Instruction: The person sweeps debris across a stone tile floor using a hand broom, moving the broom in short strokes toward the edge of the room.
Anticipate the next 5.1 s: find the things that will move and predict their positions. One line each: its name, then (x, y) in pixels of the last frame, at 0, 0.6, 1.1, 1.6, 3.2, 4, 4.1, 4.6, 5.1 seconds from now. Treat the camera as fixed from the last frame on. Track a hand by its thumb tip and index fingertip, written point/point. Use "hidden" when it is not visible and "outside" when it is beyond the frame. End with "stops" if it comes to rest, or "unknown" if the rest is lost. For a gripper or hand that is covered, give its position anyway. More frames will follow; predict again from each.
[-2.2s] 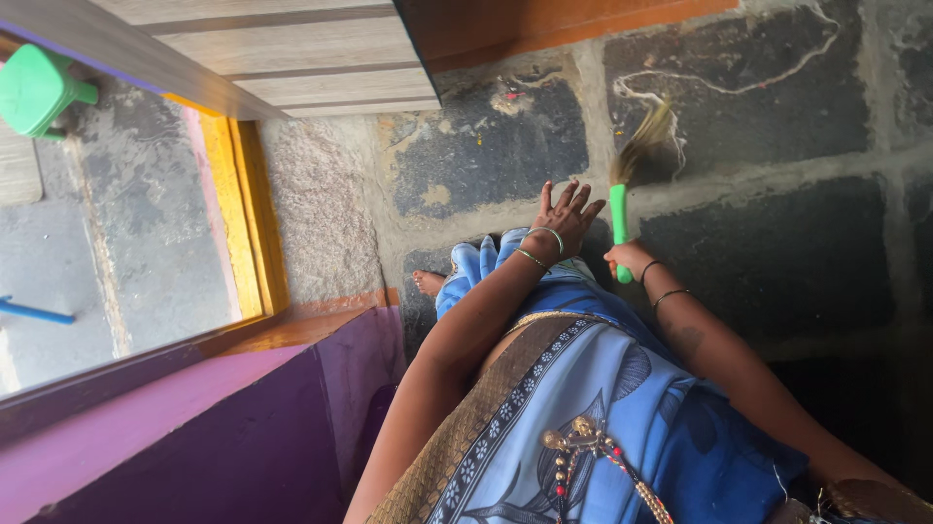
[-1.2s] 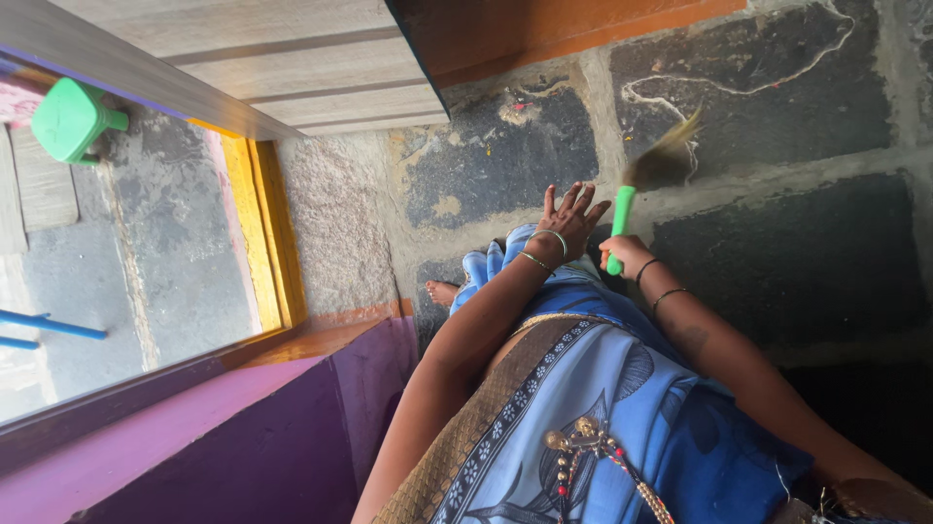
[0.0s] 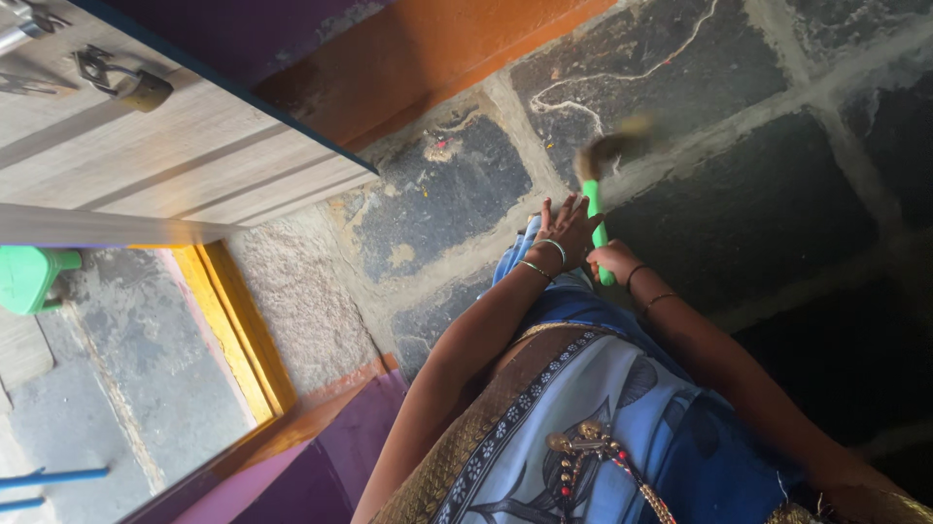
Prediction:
grass hand broom with green handle: (590, 189) (677, 147) (623, 162) (709, 125) (616, 181) (623, 203) (592, 215) (570, 183) (634, 151)
left hand: (589, 249)/(603, 212) (632, 225)/(633, 215) (676, 218)/(677, 198) (738, 199)/(722, 191) (698, 204)/(690, 193) (674, 209)/(654, 194) (654, 214)/(634, 202) (670, 217)/(650, 203) (720, 204)/(702, 196)
right hand: (584, 254)/(586, 260) (648, 228)/(653, 226) (632, 224)/(629, 225) (677, 213)/(673, 199) (647, 205)/(633, 219) (628, 243)/(605, 239) (616, 254)/(592, 251) (632, 233)/(614, 233) (676, 217)/(661, 214)

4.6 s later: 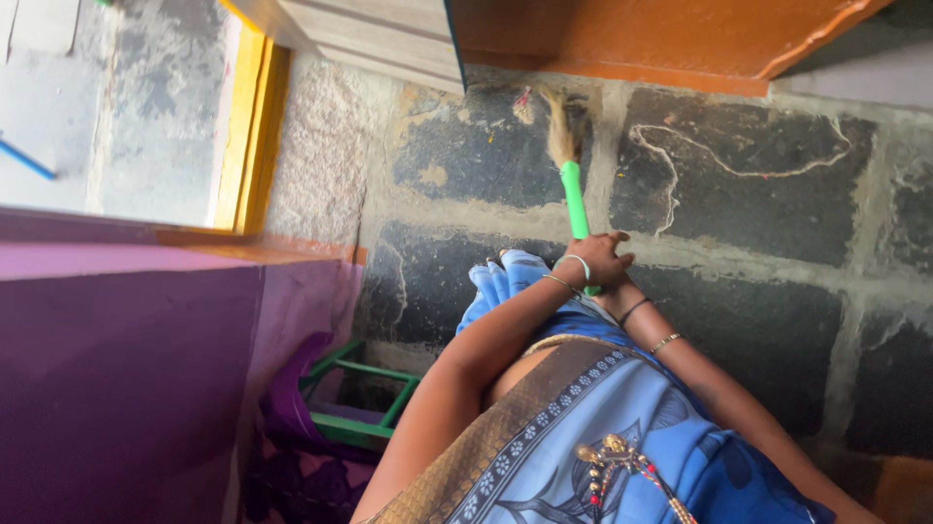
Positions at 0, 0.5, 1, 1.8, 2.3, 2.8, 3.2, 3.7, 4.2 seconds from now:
grass hand broom with green handle: (570, 178) (640, 187) (768, 260) (787, 225) (724, 248) (785, 212) (779, 257) (700, 173) (821, 246)
left hand: (631, 258)/(622, 238) (676, 276)/(668, 262) (722, 307)/(725, 289) (725, 326)/(739, 313) (720, 323)/(722, 299) (732, 321)/(736, 289) (731, 305)/(747, 275) (724, 283)/(738, 252) (736, 273)/(752, 241)
right hand: (592, 254)/(578, 246) (635, 265)/(626, 256) (690, 273)/(686, 272) (721, 283)/(706, 280) (684, 299)/(682, 291) (722, 276)/(716, 276) (720, 281)/(720, 282) (694, 267)/(693, 261) (758, 255)/(760, 266)

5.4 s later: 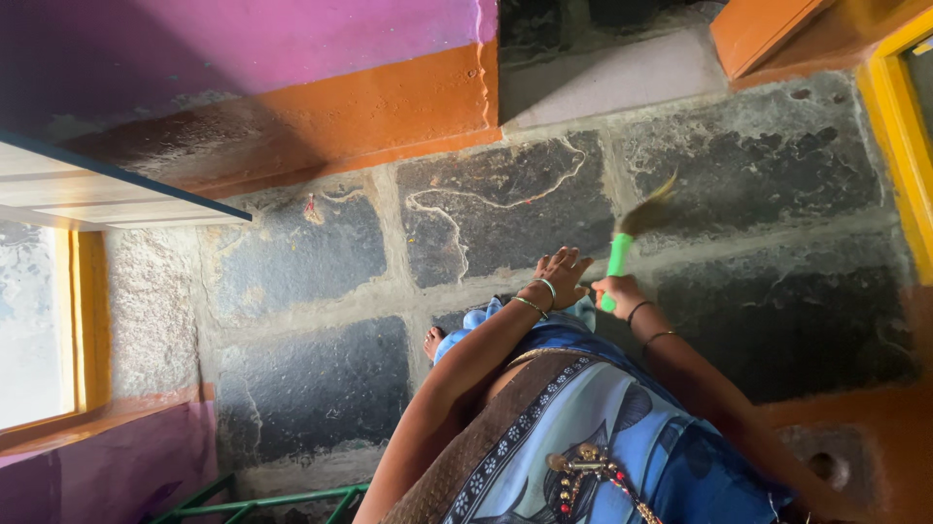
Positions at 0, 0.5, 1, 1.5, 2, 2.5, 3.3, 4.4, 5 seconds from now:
grass hand broom with green handle: (622, 239) (530, 207) (633, 235) (506, 231) (647, 244) (527, 245) (637, 263) (700, 269) (597, 217)
left hand: (587, 293)/(590, 258) (581, 296)/(584, 262) (572, 297)/(578, 260) (570, 304)/(578, 258) (598, 334)/(603, 288) (586, 321)/(593, 279) (592, 322)/(596, 279) (636, 317)/(641, 273) (663, 306)/(667, 259)
right hand: (588, 281)/(591, 288) (570, 287)/(571, 272) (596, 278)/(596, 281) (547, 298)/(547, 300) (618, 298)/(623, 300) (560, 299)/(558, 293) (610, 301)/(612, 306) (664, 303)/(669, 310) (661, 299)/(657, 276)

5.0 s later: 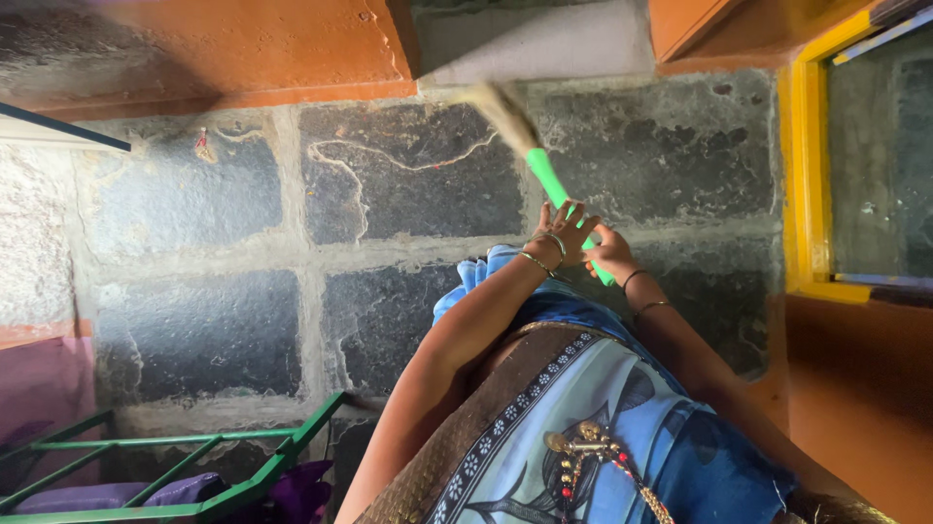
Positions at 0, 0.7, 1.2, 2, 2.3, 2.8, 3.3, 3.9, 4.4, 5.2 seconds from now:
grass hand broom with green handle: (541, 164) (596, 172) (547, 97) (562, 100) (491, 117) (594, 81) (487, 142) (562, 96) (476, 124) (503, 126)
left hand: (586, 257)/(598, 214) (569, 216)/(576, 174) (600, 183)/(600, 142) (577, 173)/(567, 135) (569, 175)/(560, 140) (568, 167)/(554, 132) (559, 167)/(542, 132) (566, 150)/(554, 123) (556, 159)/(540, 125) (485, 164)/(461, 132)
right hand: (584, 253)/(585, 232) (590, 212)/(595, 217) (617, 169)/(617, 136) (588, 159)/(588, 153) (566, 157)/(557, 118) (574, 113)/(577, 118) (532, 146)/(533, 157) (558, 130)/(557, 136) (534, 142)/(537, 151) (494, 146)/(495, 150)

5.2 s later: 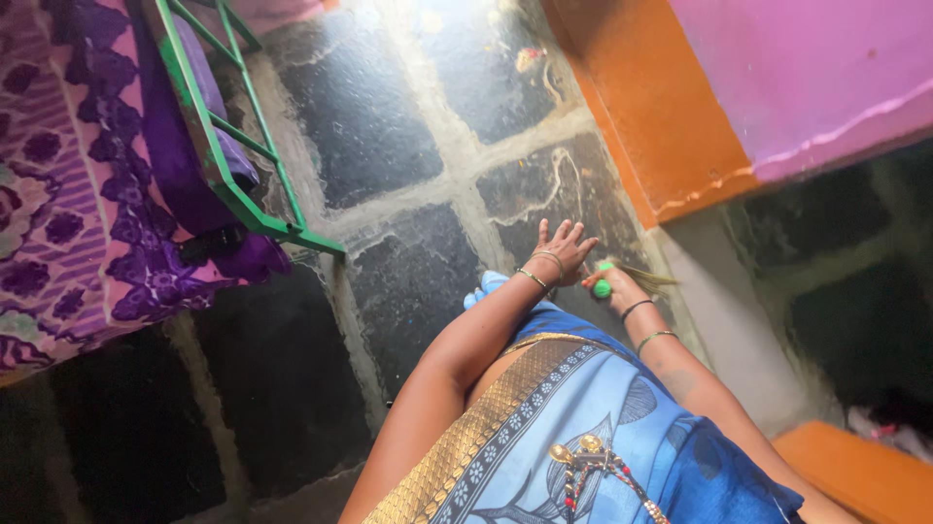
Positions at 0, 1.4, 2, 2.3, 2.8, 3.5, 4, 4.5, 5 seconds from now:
grass hand broom with green handle: (609, 269) (535, 185) (503, 212) (527, 181) (476, 230) (455, 173) (473, 186) (428, 147) (423, 166)
left hand: (578, 273)/(595, 239) (530, 266)/(540, 228) (526, 256)/(531, 217) (517, 262)/(525, 221) (529, 259)/(541, 221) (513, 247)/(526, 215) (488, 239)/(500, 198) (477, 231)/(488, 188) (463, 209)/(466, 170)
right hand: (589, 269)/(585, 270) (591, 249)/(579, 245) (575, 251)/(564, 252) (584, 246)/(566, 237) (550, 269)/(536, 270) (537, 249)/(522, 241) (542, 238)/(531, 234) (513, 217)/(502, 213) (501, 207)/(493, 207)

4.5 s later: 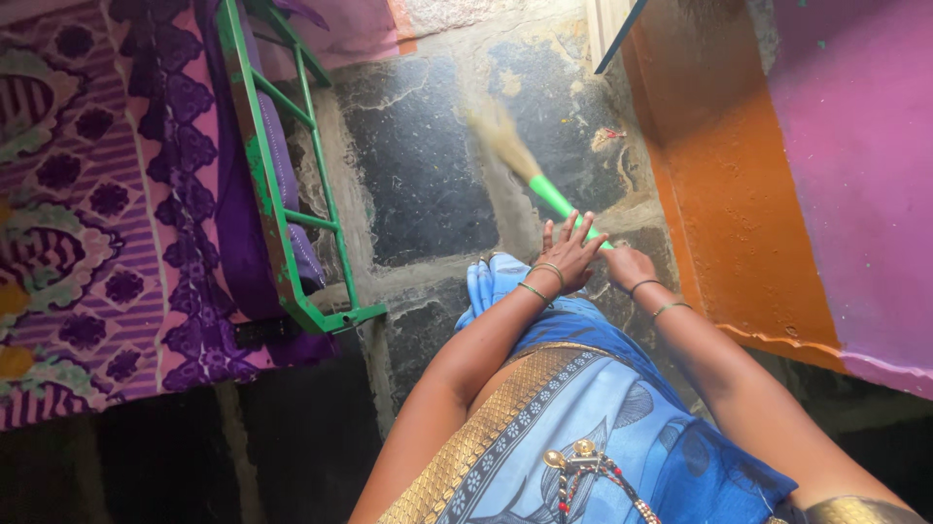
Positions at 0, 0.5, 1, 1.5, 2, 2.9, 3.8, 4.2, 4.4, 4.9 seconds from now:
grass hand broom with green handle: (538, 183) (528, 200) (556, 152) (535, 175) (532, 138) (567, 71) (508, 30) outside outside (493, 40)
left hand: (586, 276)/(604, 236) (573, 252)/(583, 215) (570, 232)/(582, 192) (569, 223)/(581, 183) (576, 210)/(591, 174) (520, 146)/(541, 105) (497, 87)/(517, 46) (475, 20)/outside (466, 16)/outside (440, 70)/(482, 58)
right hand: (613, 264)/(601, 258) (601, 252)/(591, 250) (598, 241)/(584, 232) (606, 234)/(590, 230) (581, 223)/(572, 213) (580, 152)/(568, 136) (546, 105)/(533, 95) (449, 34)/(448, 2) (456, 36)/(463, 22) (456, 115)/(462, 102)

